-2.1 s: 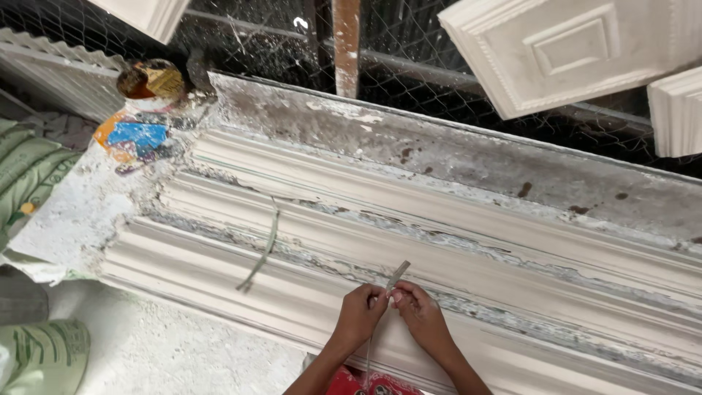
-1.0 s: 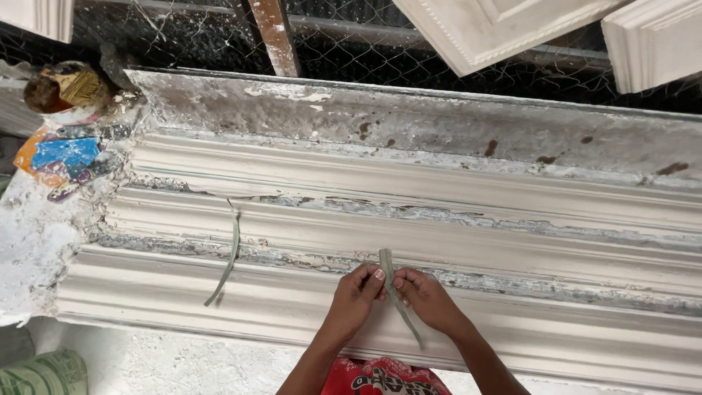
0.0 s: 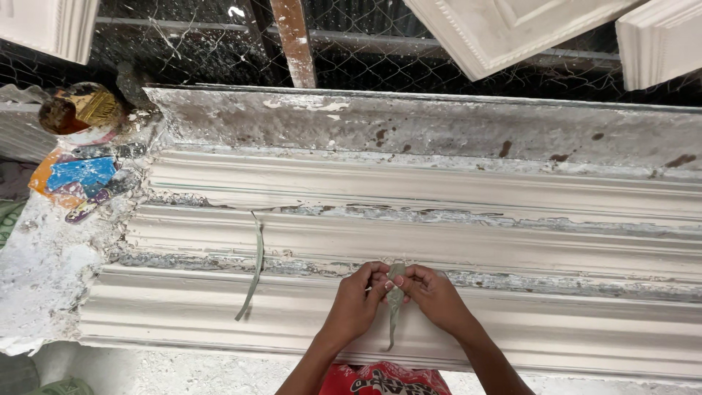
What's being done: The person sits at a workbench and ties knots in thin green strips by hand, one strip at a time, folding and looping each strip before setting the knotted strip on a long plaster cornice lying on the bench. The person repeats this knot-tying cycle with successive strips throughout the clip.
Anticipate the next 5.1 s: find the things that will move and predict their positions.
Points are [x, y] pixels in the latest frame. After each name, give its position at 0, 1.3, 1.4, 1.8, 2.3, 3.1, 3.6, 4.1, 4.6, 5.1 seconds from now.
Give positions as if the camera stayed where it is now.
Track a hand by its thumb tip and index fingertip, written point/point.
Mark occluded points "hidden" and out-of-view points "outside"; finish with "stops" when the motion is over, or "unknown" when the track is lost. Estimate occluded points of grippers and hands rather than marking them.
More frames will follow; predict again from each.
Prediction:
thin green strip: [395, 298] [417, 282] [410, 281] [401, 280] [396, 285] [466, 283] [404, 280] [402, 278] [410, 279] [415, 279]
thin green strip: hidden hidden hidden hidden hidden [355, 267] [371, 249] stops
left hand: [390, 281]/[390, 271] [360, 245]/[358, 235] [389, 269]/[392, 258] [397, 273]/[399, 267] [394, 273]/[391, 268] [337, 234]/[337, 219] [401, 275]/[404, 267] [403, 279]/[398, 277] [407, 277]/[410, 277] [415, 282]/[414, 279]
right hand: [397, 280]/[394, 283] [420, 269]/[422, 279] [411, 267]/[411, 275] [407, 268]/[405, 264] [398, 275]/[399, 275] [483, 273]/[473, 274] [411, 281]/[410, 281] [406, 281]/[407, 281] [416, 275]/[416, 273] [421, 279]/[418, 276]

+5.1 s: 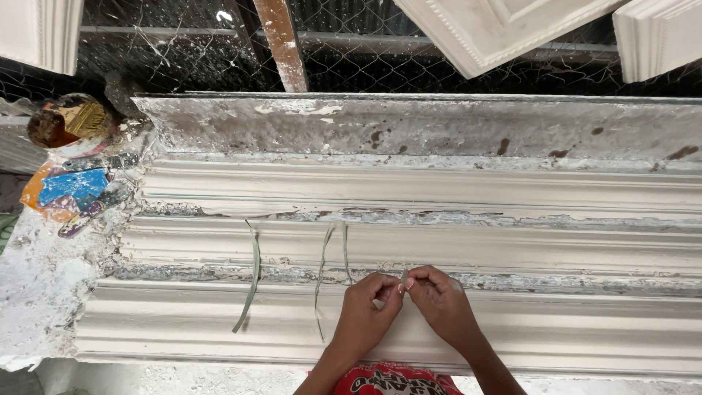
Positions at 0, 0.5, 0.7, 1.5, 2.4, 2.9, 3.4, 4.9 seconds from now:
thin green strip: [403, 285] [400, 288] [400, 284] [631, 317] [435, 280] [409, 285] [407, 291] [414, 269]
thin green strip: hidden hidden hidden [341, 293] [340, 275] stops
left hand: [402, 289]/[401, 286] [398, 291]/[394, 287] [398, 287]/[395, 284] [341, 249]/[339, 248] [403, 302]/[399, 306] [408, 286]/[418, 299] [396, 296]/[393, 275] [401, 294]/[399, 293]
right hand: [409, 284]/[406, 281] [401, 292]/[403, 290] [402, 288]/[403, 287] outside [439, 271]/[433, 272] [418, 276]/[397, 276] [411, 290]/[403, 294] [410, 277]/[396, 275]

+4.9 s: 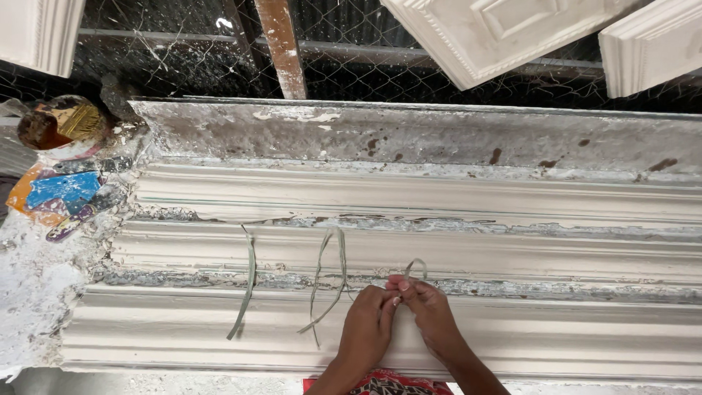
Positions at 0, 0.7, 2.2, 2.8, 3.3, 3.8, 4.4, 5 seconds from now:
thin green strip: [408, 274] [403, 333] [331, 329] [316, 310] [327, 286] [342, 289] [344, 297] [355, 288]
left hand: [396, 299]/[394, 298] [392, 358]/[392, 356] [329, 342]/[331, 335] [311, 314]/[319, 310] [322, 290]/[323, 289] [334, 288]/[339, 287] [322, 295]/[326, 315] [350, 312]/[363, 305]
right hand: [405, 283]/[390, 281] [405, 349]/[393, 351] [340, 317]/[336, 315] [325, 315]/[316, 304] [334, 282]/[330, 280] [350, 277]/[344, 265] [361, 285]/[367, 291] [364, 273]/[364, 272]

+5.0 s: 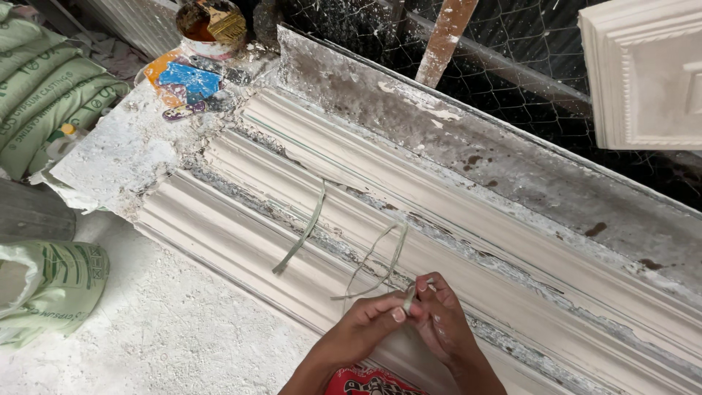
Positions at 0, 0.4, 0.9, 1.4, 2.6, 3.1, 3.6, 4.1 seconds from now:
thin green strip: [410, 296] [393, 295] [403, 305] [410, 300] [451, 302] stops
thin green strip: [386, 276] [386, 276] [386, 276] [386, 276] [383, 285] [411, 333] [416, 303] [402, 305]
left hand: [400, 316]/[414, 317] [370, 278]/[384, 278] [395, 301]/[386, 304] [385, 304]/[399, 316] [376, 303]/[381, 292] [396, 341]/[406, 344] [411, 322]/[414, 332] [393, 303]/[392, 287]
right hand: [423, 286]/[422, 285] [410, 307]/[416, 308] [425, 296]/[427, 299] [427, 290]/[427, 294] [446, 277]/[455, 268] [440, 275]/[429, 283] [428, 283]/[407, 283] [413, 297]/[403, 304]

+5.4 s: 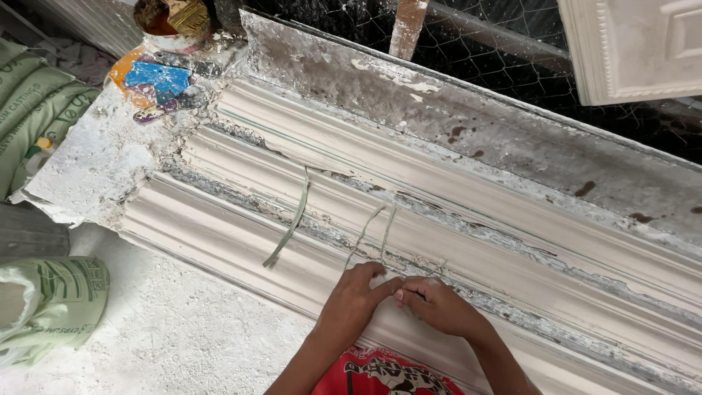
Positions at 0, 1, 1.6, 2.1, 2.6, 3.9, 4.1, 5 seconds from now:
thin green strip: [397, 289] [410, 263] [420, 292] [410, 285] [411, 283] [489, 317] [498, 323] [510, 327]
left hand: [381, 296]/[399, 278] [393, 282]/[393, 282] [415, 334]/[417, 324] [409, 303]/[418, 292] [410, 275]/[413, 278] [488, 320]/[492, 323] [493, 320]/[496, 322] [522, 342]/[522, 324]
right hand: [399, 292]/[403, 306] [403, 268]/[389, 264] [413, 314]/[413, 316] [419, 291]/[413, 292] [419, 286]/[418, 278] [489, 317]/[491, 308] [496, 332]/[501, 319] [527, 328]/[526, 322]

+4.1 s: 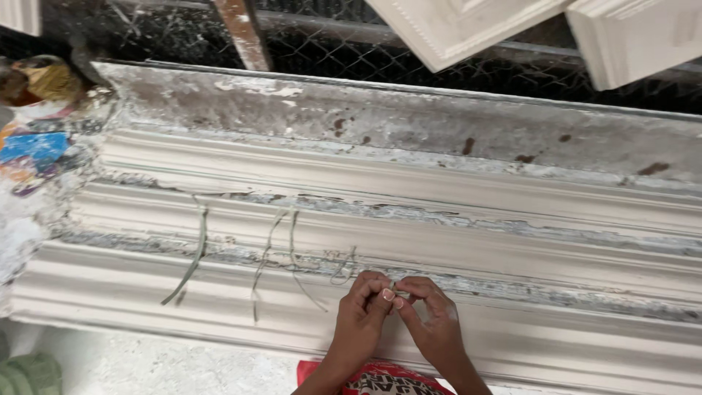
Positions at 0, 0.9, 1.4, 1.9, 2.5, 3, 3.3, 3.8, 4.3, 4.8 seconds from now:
thin green strip: [397, 293] [411, 294] [419, 295] [405, 299] [407, 291] [407, 306] [401, 307] [382, 307] [337, 281] [342, 275]
left hand: [390, 291]/[394, 293] [416, 303]/[415, 287] [403, 289]/[403, 299] [400, 303]/[405, 312] [404, 305]/[413, 301] [395, 320]/[406, 331] [389, 320]/[379, 321] [360, 317]/[371, 320] [334, 280]/[329, 279] [337, 281]/[336, 282]
right hand: [400, 302]/[400, 288] [431, 290]/[430, 285] [426, 299]/[417, 301] [425, 293]/[413, 295] [428, 287]/[427, 286] [424, 287]/[422, 289] [414, 298]/[417, 297] [399, 295]/[402, 294] [363, 313]/[365, 314] [385, 263]/[380, 254]

